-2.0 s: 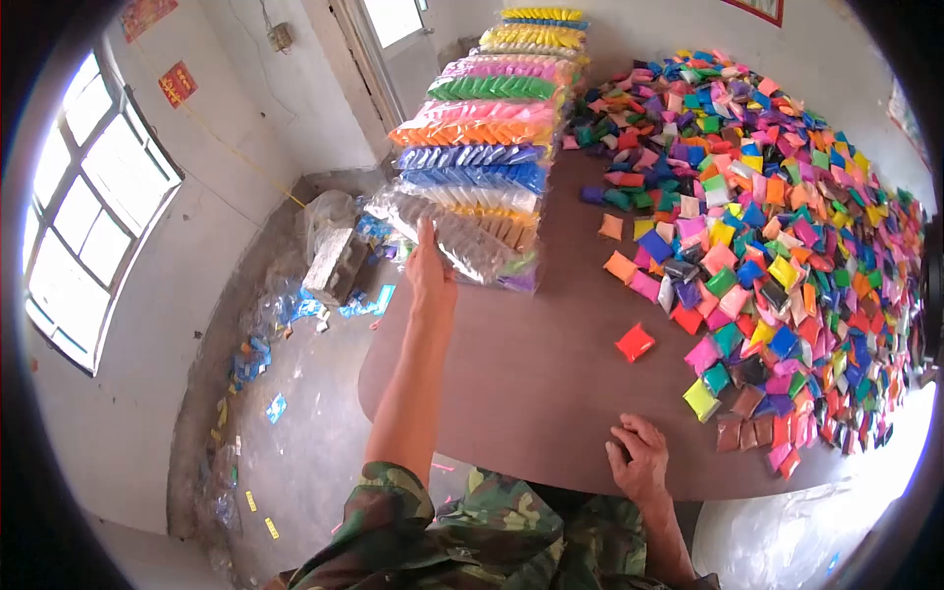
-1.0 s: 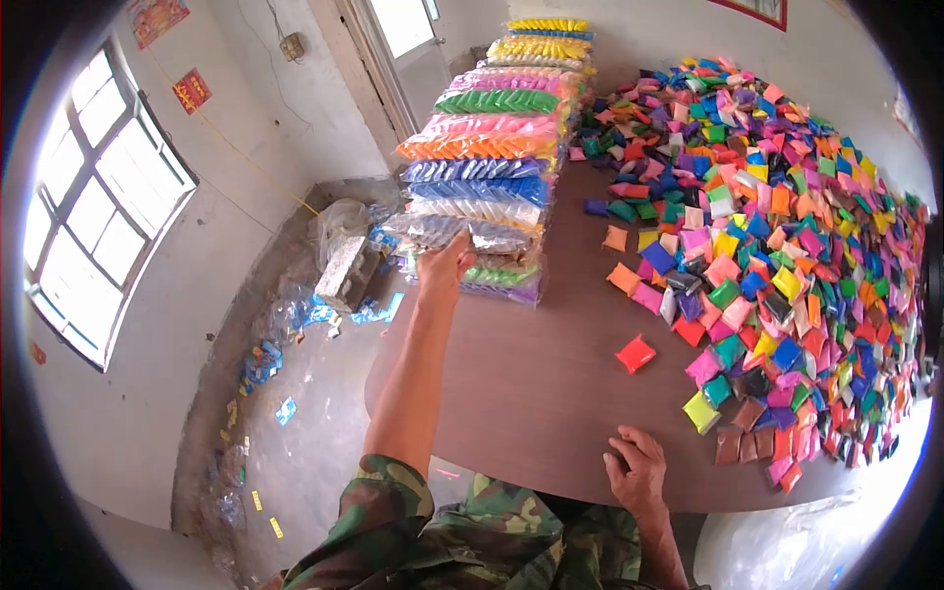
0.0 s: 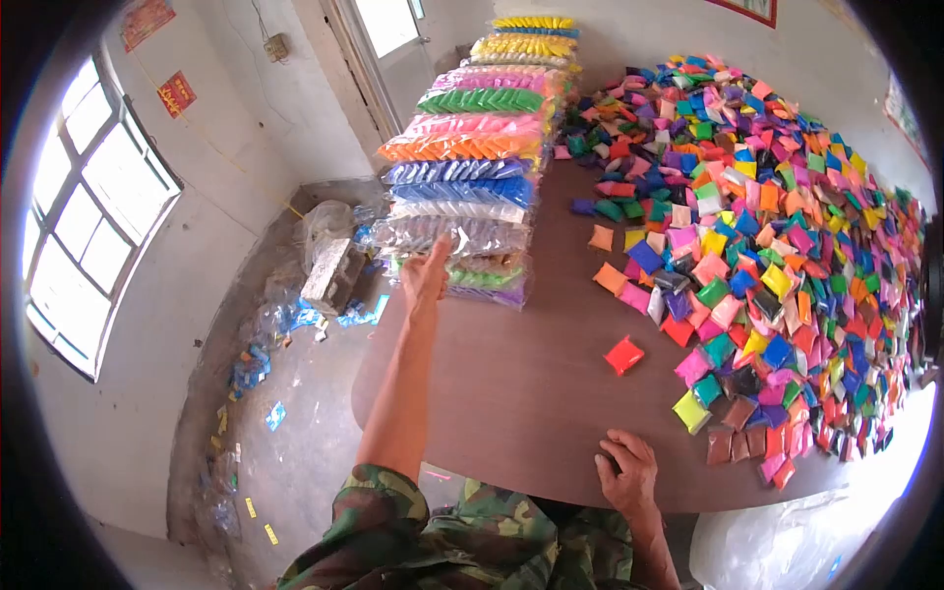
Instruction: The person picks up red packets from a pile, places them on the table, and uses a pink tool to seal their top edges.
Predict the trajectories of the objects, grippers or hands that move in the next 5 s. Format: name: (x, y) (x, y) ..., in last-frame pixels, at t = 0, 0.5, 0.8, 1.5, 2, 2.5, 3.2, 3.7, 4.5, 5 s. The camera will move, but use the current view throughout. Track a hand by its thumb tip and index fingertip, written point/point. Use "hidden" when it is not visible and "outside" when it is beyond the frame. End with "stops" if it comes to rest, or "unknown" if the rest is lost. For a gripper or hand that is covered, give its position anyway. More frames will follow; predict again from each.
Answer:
left hand: (450, 243)/(441, 269) (441, 254)/(397, 239) (490, 293)/(469, 265) (554, 395)/(554, 366) stops

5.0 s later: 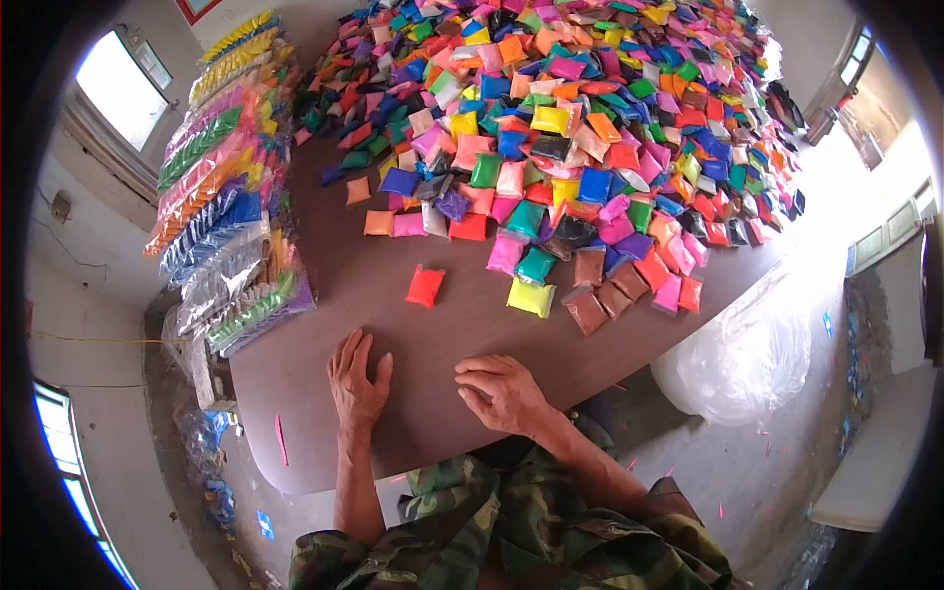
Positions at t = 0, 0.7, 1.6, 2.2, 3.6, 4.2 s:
red packet: (425, 285) (425, 285) (425, 285) (440, 294) (497, 355) (497, 359)
red packet: (652, 270) (652, 270) (652, 270) (652, 270) (530, 352) (528, 355)
left hand: (382, 359)/(367, 338) (383, 358)/(367, 338) (383, 358)/(367, 338) (439, 304)/(426, 297) (494, 361)/(494, 351) (497, 366)/(494, 355)
right hand: (466, 392)/(463, 381) (466, 392)/(465, 382) (465, 391)/(464, 384) (664, 297)/(674, 283) (530, 366)/(531, 349) (529, 366)/(528, 352)

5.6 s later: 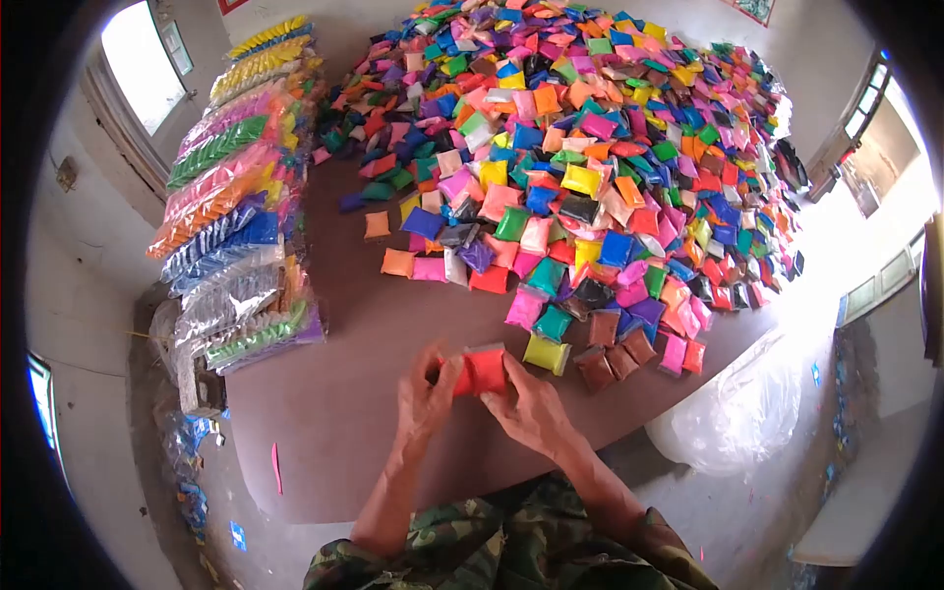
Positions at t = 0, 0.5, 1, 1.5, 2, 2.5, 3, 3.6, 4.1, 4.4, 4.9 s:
red packet: (456, 375) (445, 345) stops
red packet: (487, 370) (478, 336) stops
red packet: (693, 355) (693, 355) (693, 355) (693, 355) (695, 353) (709, 362) (488, 416) (488, 414) (494, 423) (498, 429) (496, 421)
left hand: (458, 361)/(446, 345) (431, 374)/(421, 357) (444, 414)/(440, 401) (443, 414)/(440, 399) (441, 411)/(437, 399) (442, 412)/(438, 399) (479, 428)/(467, 411) (487, 420)/(484, 417) (485, 421)/(488, 418) (479, 419)/(482, 421) (492, 421)/(491, 420)
right hand: (488, 390)/(501, 352) (519, 415)/(520, 395) (523, 414)/(521, 398) (551, 417)/(553, 402) (701, 357)/(707, 356) (706, 370)/(711, 368) (496, 425)/(502, 401) (494, 429)/(507, 428) (492, 435)/(505, 429) (489, 441)/(499, 432) (500, 425)/(501, 427)

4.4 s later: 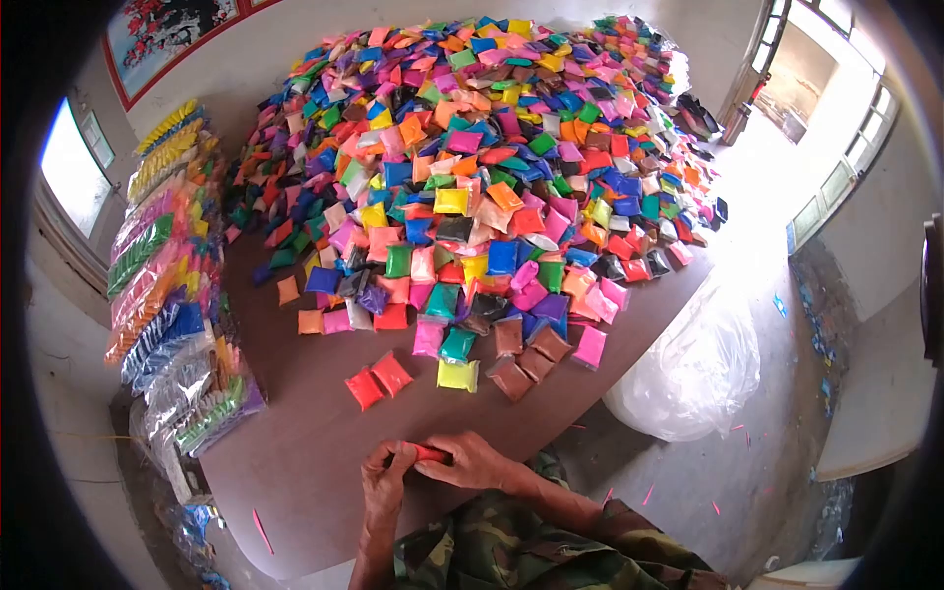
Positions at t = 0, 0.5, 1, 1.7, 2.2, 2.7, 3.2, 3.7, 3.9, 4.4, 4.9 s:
red packet: (428, 454) (423, 447) (422, 445) (428, 441) (422, 447) (423, 450) (420, 449) (423, 448) (423, 447) (421, 451) (419, 434)
left hand: (408, 449)/(412, 450) (416, 448)/(418, 447) (414, 449)/(418, 446) (412, 443)/(419, 439) (407, 442)/(412, 441) (409, 446)/(413, 447) (416, 450)/(417, 449) (413, 455)/(417, 451) (411, 453)/(413, 459) (412, 452)/(414, 445) (378, 448)/(375, 438)
right hand: (419, 467)/(429, 457) (426, 451)/(431, 452) (425, 447)/(425, 445) (429, 442)/(428, 438) (423, 451)/(427, 445) (422, 452)/(426, 446) (423, 452)/(425, 450) (431, 446)/(430, 441) (425, 448)/(424, 442) (423, 454)/(422, 446) (425, 445)/(421, 425)

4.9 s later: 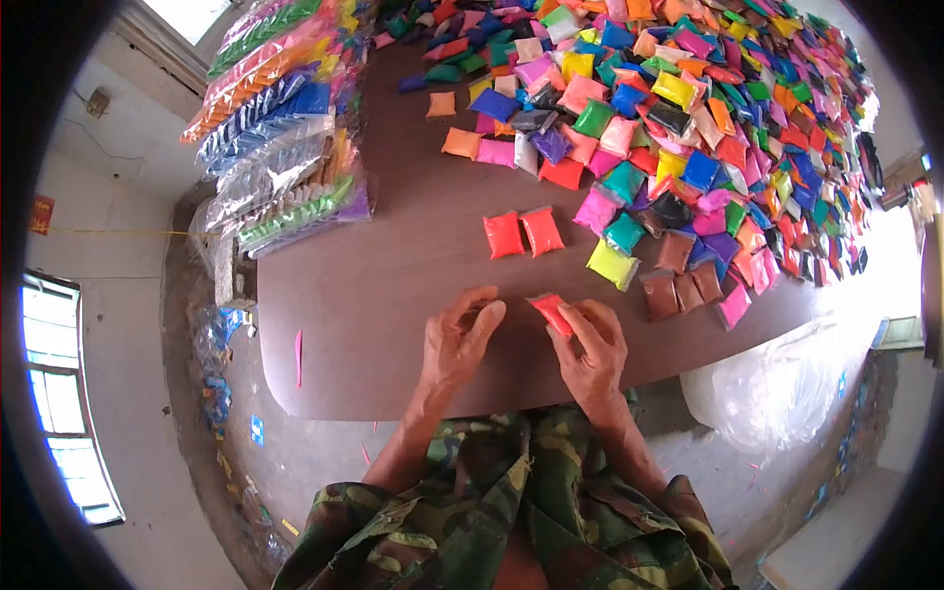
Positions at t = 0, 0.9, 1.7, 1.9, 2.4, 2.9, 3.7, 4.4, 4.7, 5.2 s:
red packet: (553, 313) (535, 330) (533, 330) (533, 331) (531, 331) (529, 330) (533, 335) (524, 342) (522, 348) (521, 349)
thin pink tool: (298, 357) (298, 357) (295, 352) (298, 347) (499, 327) (495, 314) (501, 333) (507, 350) (486, 345) (492, 356)
left hand: (496, 309)/(495, 296) (518, 367)/(530, 336) (301, 355)/(294, 355) (295, 355)/(293, 357) (489, 338)/(488, 334) (490, 323)/(484, 322) (511, 332)/(502, 332) (500, 355)/(495, 357) (482, 354)/(478, 356) (489, 362)/(482, 367)
right hand: (552, 327)/(564, 304) (542, 370)/(543, 335) (535, 353)/(538, 339) (535, 353)/(538, 337) (534, 351)/(533, 333) (534, 352)/(531, 334) (531, 356)/(536, 339) (532, 357)/(534, 345) stops

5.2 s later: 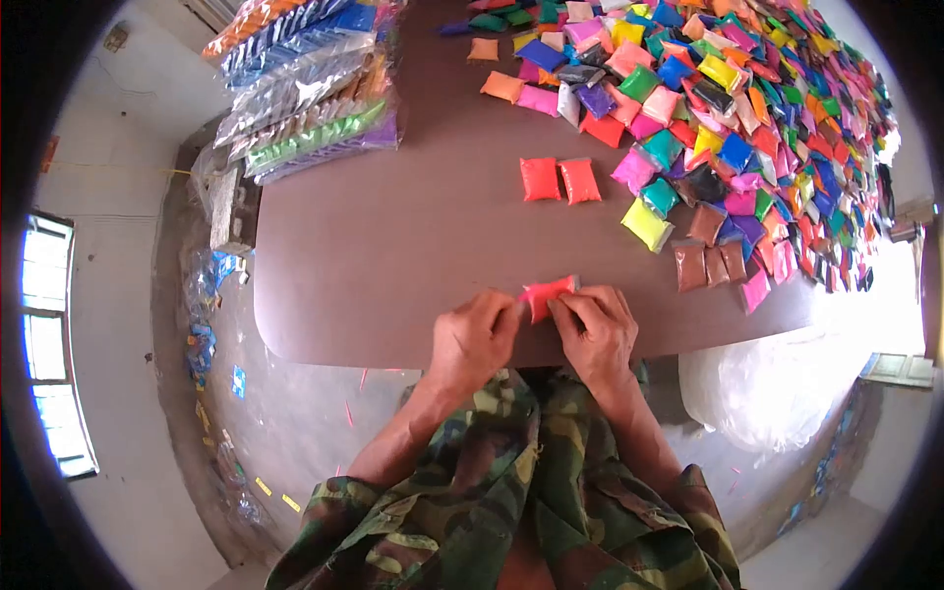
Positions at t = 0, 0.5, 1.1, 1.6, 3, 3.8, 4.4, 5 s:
red packet: (550, 296) (551, 296) (541, 298) (483, 197) (480, 193) stops
thin pink tool: (522, 298) (523, 312) (437, 263) (405, 253) stops
left hand: (515, 308)/(507, 312) (509, 316)/(502, 317) (430, 271)/(427, 271) (399, 263)/(398, 268) stops
right hand: (555, 302)/(565, 300) (556, 302)/(565, 302) (539, 310)/(552, 291) (480, 235)/(465, 205) (474, 264)/(486, 206) (469, 252)/(479, 205) (470, 242)/(478, 193) (463, 238)/(474, 188)

